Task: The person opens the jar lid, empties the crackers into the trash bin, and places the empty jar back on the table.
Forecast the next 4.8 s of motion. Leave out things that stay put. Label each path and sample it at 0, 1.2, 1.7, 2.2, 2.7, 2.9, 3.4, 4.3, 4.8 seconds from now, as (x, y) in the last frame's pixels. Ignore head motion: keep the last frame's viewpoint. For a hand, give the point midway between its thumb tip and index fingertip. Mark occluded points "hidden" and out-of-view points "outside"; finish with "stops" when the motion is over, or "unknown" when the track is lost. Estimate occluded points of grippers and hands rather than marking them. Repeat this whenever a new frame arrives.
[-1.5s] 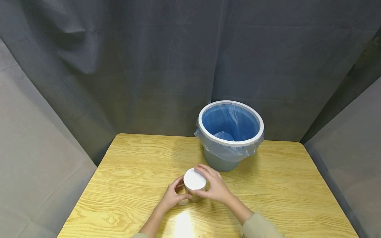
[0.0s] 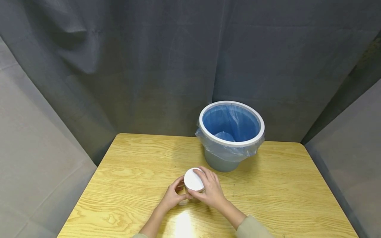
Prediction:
white round jar lid: (195, 179) (195, 179) (196, 177) (198, 176) (206, 175) (210, 175) (221, 175) (241, 178) (253, 179)
right hand: (196, 178) (197, 180) (198, 178) (200, 177) (208, 176) (212, 176) (222, 176) (241, 177) (253, 178)

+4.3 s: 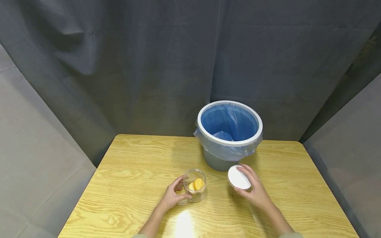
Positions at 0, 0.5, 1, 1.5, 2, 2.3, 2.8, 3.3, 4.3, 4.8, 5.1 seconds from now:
white round jar lid: (240, 177) (252, 178) (264, 180) (269, 184) (272, 187) stops
right hand: (240, 176) (252, 177) (264, 178) (269, 181) (272, 183) (273, 184) (274, 184) (273, 184) (273, 185) (272, 184) (273, 178)

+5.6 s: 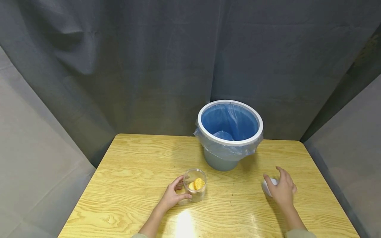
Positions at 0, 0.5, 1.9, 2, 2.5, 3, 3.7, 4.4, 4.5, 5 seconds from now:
right hand: (274, 169) (278, 157) (279, 130) (278, 129) (273, 124) (267, 121) (263, 121) stops

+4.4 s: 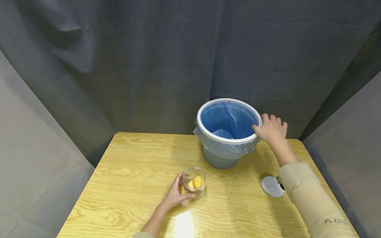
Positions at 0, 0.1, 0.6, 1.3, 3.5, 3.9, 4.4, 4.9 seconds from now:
clear plastic jar with crackers: (194, 183) (194, 183) (194, 183) (194, 183) (184, 155) (183, 146) (185, 136) (185, 128)
left hand: (196, 181) (196, 181) (197, 181) (198, 181) (187, 156) (186, 147) (187, 138) (188, 131)

